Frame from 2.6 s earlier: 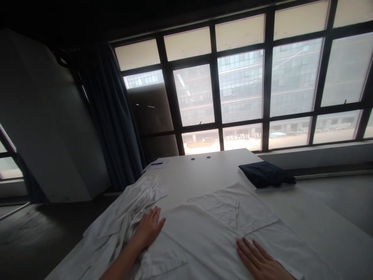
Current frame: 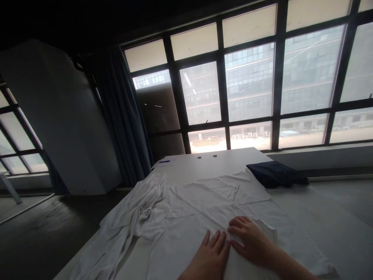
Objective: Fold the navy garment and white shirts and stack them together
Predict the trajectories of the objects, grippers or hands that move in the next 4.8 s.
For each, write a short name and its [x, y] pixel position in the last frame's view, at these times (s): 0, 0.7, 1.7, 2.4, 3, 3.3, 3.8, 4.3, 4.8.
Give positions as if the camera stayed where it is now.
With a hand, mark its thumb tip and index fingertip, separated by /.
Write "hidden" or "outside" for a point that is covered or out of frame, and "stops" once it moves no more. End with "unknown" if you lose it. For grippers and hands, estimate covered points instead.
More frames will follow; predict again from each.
white shirt: [219, 222] [219, 218] [214, 213] [216, 207] stops
left hand: [228, 267]/[230, 240] [199, 265]/[210, 255] [167, 226]/[165, 232] [163, 218]/[162, 224] [162, 216]/[159, 227] [159, 217]/[157, 228] [161, 219]/[159, 228] [163, 220]/[160, 229] [170, 219]/[170, 217]
right hand: [234, 244]/[226, 232] [225, 266]/[223, 267] [282, 255]/[272, 248] [274, 209]/[275, 210] [274, 206]/[274, 210] [275, 206]/[277, 212] [276, 206]/[280, 214] stops

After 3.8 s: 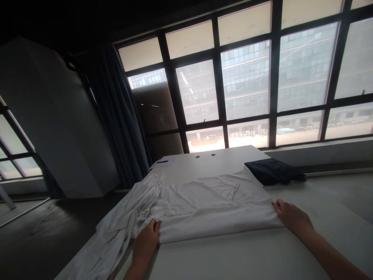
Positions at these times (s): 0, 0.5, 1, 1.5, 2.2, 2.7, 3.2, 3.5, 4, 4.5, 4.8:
white shirt: [214, 205] [214, 205] [214, 205] [215, 205] [213, 204] [213, 204] [213, 204] [213, 204] [213, 204] [213, 211] [214, 216]
left hand: [159, 221]/[158, 229] [161, 221]/[158, 231] [169, 220]/[169, 218] [217, 225]/[219, 213] [221, 231]/[213, 209] [220, 230]/[213, 209] [211, 228]/[206, 208] unknown
right hand: [274, 203]/[278, 211] [277, 204]/[280, 211] [276, 203]/[280, 211] [276, 202]/[278, 209] [265, 200]/[265, 197] [241, 216]/[241, 203] [264, 209]/[262, 197] [244, 214]/[239, 201] [249, 214]/[249, 201] [259, 222]/[257, 207] [260, 230]/[256, 214]

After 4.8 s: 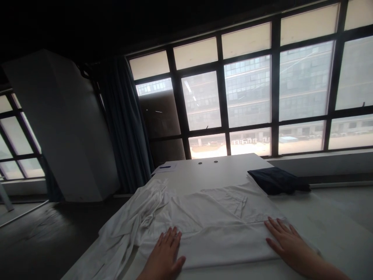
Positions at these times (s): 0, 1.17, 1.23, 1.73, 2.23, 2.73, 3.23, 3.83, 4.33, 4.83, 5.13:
white shirt: [219, 223] [224, 234] [225, 238] [227, 251] [228, 248] [231, 244] [232, 253] stops
left hand: [185, 258]/[182, 233] [185, 245]/[182, 226] [184, 251]/[181, 230] [174, 226]/[172, 220] [176, 216]/[173, 217] [178, 210]/[172, 212] [165, 238]/[167, 240] [205, 245]/[211, 238] [205, 237]/[211, 240] [210, 245]/[215, 249] [211, 245]/[215, 250]
right hand: [265, 240]/[261, 223] [281, 244]/[272, 225] [285, 252]/[276, 231] [286, 238]/[290, 243] [266, 205]/[261, 201] [267, 192]/[264, 193] [297, 234]/[294, 237] [302, 241]/[298, 243] [301, 240]/[298, 241] [304, 242]/[305, 247] [305, 244]/[302, 246]

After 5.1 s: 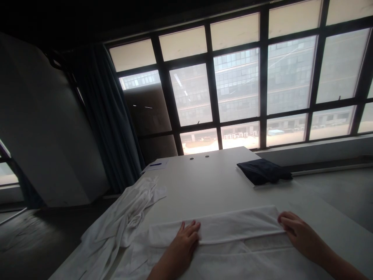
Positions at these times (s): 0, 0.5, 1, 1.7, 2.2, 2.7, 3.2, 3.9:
white shirt: [220, 247] [221, 248] [220, 248] [217, 242] [214, 239] stops
left hand: [198, 241]/[202, 244] [199, 245]/[201, 247] [199, 242]/[204, 227] [199, 230]/[200, 214] [196, 227]/[197, 214] [200, 234]/[202, 227] [200, 230]/[203, 231] [203, 233]/[207, 234]
right hand: [285, 229]/[283, 231] [289, 229]/[288, 236] [290, 231]/[296, 238] [234, 227]/[223, 219] [233, 216]/[228, 218] [232, 214]/[230, 218] [230, 215]/[230, 219] [212, 232]/[209, 214]

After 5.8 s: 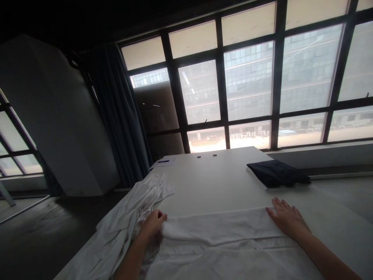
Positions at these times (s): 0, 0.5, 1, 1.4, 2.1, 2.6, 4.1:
left hand: [165, 214]/[162, 218] [162, 214]/[162, 216] [208, 233]/[208, 217] [206, 229]/[204, 213] [178, 221]/[172, 209] [227, 248]/[225, 226] [215, 230]/[207, 212]
right hand: [270, 210]/[274, 200] [271, 209]/[275, 200] [271, 209]/[275, 200] [251, 213]/[251, 201] [253, 215]/[257, 203] [237, 225]/[234, 211] [224, 245]/[217, 222]

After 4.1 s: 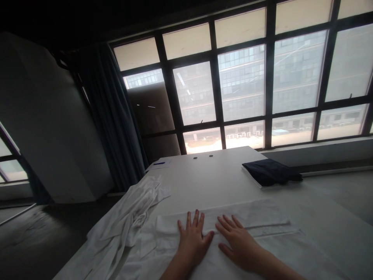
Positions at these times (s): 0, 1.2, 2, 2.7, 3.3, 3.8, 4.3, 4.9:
white shirt: [224, 243] [253, 240] [254, 241] [254, 240] [255, 240] [254, 241] [254, 242] [247, 239]
left hand: [212, 231]/[204, 213] [234, 274]/[231, 238] [186, 220]/[181, 210] [181, 216]/[177, 208] [186, 233]/[187, 207] [191, 233]/[190, 208] [195, 240]/[194, 214] [184, 226]/[186, 202]

